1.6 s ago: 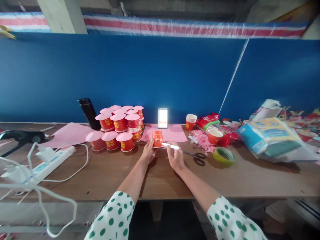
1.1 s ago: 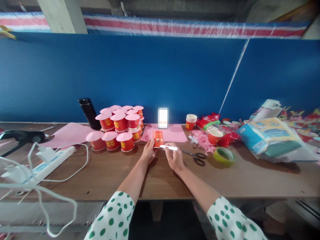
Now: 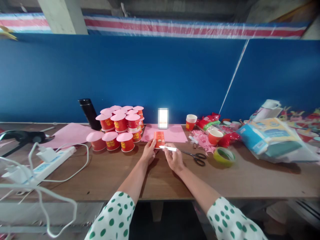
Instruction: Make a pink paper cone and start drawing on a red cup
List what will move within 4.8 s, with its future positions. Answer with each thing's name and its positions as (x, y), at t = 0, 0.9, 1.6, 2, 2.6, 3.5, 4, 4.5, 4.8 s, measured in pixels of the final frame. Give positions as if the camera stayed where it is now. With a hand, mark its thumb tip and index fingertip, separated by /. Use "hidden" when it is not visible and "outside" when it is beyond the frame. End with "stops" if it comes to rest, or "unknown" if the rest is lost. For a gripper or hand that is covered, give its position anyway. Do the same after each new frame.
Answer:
white marker pen: (169, 148) (170, 148) (172, 147) (171, 148) (171, 148) (170, 148) (170, 148) (173, 145) (174, 145)

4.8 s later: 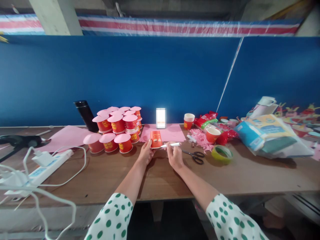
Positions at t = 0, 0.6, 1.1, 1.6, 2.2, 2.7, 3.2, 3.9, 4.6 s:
white marker pen: (172, 145) (172, 145) (168, 147) (167, 148) (166, 148) stops
right hand: (168, 144)/(165, 148) (169, 144)/(165, 148) (166, 147)/(162, 145) stops

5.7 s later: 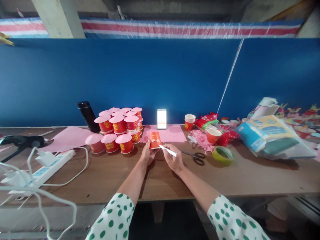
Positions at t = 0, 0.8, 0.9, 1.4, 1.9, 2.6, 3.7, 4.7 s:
red paper cup: (155, 140) (156, 141) (156, 141) (156, 140) (157, 140) (157, 140) (156, 140) (147, 139)
white marker pen: (169, 151) (168, 150) (168, 150) (167, 150) (167, 151) (169, 150) (169, 150) (174, 147)
left hand: (150, 140)/(154, 140) (151, 140)/(156, 140) (151, 140)/(156, 140) (152, 140)/(155, 141) (154, 140)/(155, 140) (153, 140)/(154, 140) (151, 139)/(155, 140) (141, 138)/(147, 137)
right hand: (165, 149)/(162, 147) (165, 149)/(162, 147) (165, 149)/(162, 147) (165, 150)/(161, 148) (164, 150)/(161, 150) (166, 148)/(163, 148) (166, 149)/(163, 146) (171, 145)/(169, 140)

